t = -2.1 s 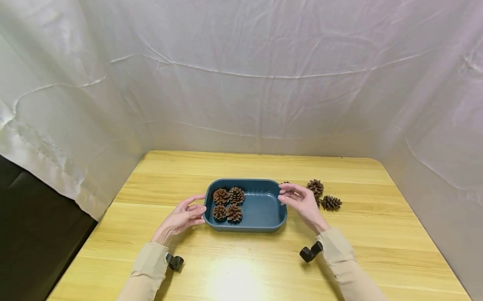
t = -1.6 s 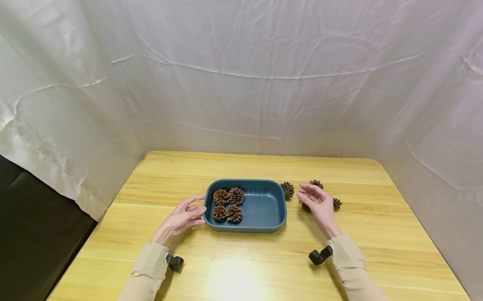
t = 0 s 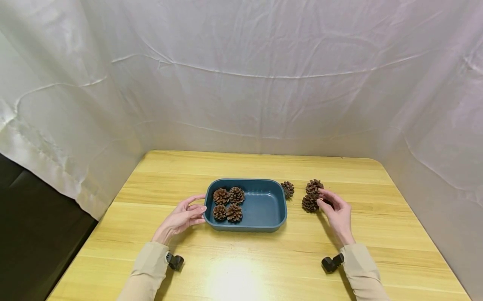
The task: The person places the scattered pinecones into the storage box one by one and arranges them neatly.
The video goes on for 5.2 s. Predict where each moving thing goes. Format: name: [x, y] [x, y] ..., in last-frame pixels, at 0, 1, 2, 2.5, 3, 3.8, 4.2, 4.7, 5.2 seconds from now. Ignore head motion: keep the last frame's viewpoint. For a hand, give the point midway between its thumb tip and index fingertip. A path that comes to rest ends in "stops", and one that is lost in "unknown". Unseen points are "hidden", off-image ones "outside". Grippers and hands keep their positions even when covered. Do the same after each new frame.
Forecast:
brown pinecone: [310, 203] [310, 204] [309, 204] [309, 204] [309, 203] [307, 197] [303, 193] [295, 192] [286, 192]
right hand: [320, 195] [316, 198] [314, 200] [313, 200] [314, 198] [311, 191] [308, 188] [300, 187] [291, 189]

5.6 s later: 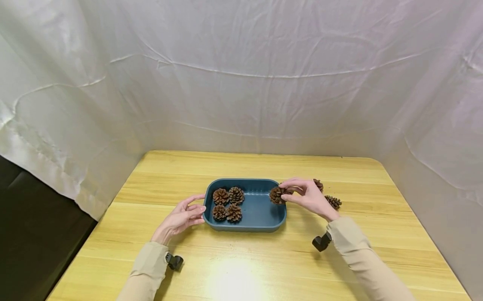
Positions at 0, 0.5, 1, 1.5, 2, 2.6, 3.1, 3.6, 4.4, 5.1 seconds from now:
brown pinecone: [278, 196] [270, 200] [263, 204] [258, 209] [255, 213] [252, 215] stops
right hand: [282, 192] [273, 197] [265, 201] [259, 205] [255, 208] [252, 210] stops

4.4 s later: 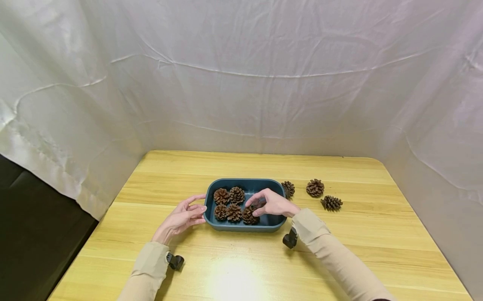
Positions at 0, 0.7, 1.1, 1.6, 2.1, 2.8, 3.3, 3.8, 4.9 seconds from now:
right hand: [251, 211] [250, 211] [250, 210] [252, 205] [259, 197] [279, 185] [290, 182] [296, 184] [295, 182]

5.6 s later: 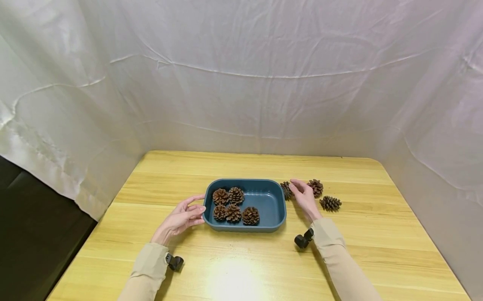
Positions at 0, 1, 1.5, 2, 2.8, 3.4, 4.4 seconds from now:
brown pinecone: [286, 191] [285, 190] [286, 188] [287, 188] [288, 189] [288, 185] [287, 176]
right hand: [292, 182] [291, 183] [291, 183] [289, 184] [288, 185] [290, 182] [290, 170]

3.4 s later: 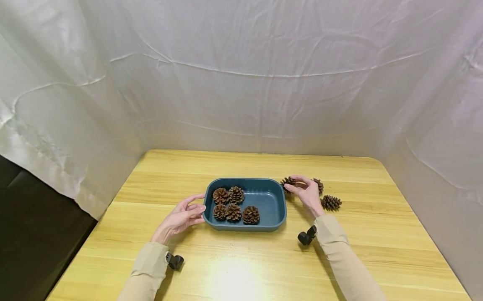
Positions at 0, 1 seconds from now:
brown pinecone: [288, 185] [287, 175]
right hand: [290, 181] [290, 169]

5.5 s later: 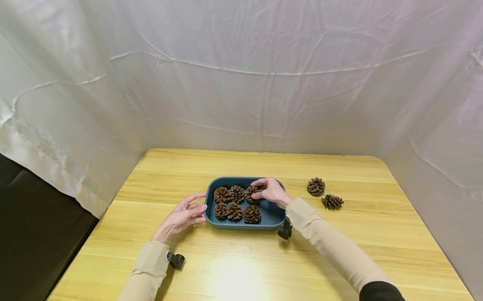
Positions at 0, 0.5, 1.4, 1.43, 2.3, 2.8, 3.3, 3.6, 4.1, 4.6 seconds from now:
right hand: [253, 191] [253, 190] [254, 189] [254, 189] [255, 186] [262, 184] [275, 185] [287, 185] [312, 189] [334, 191]

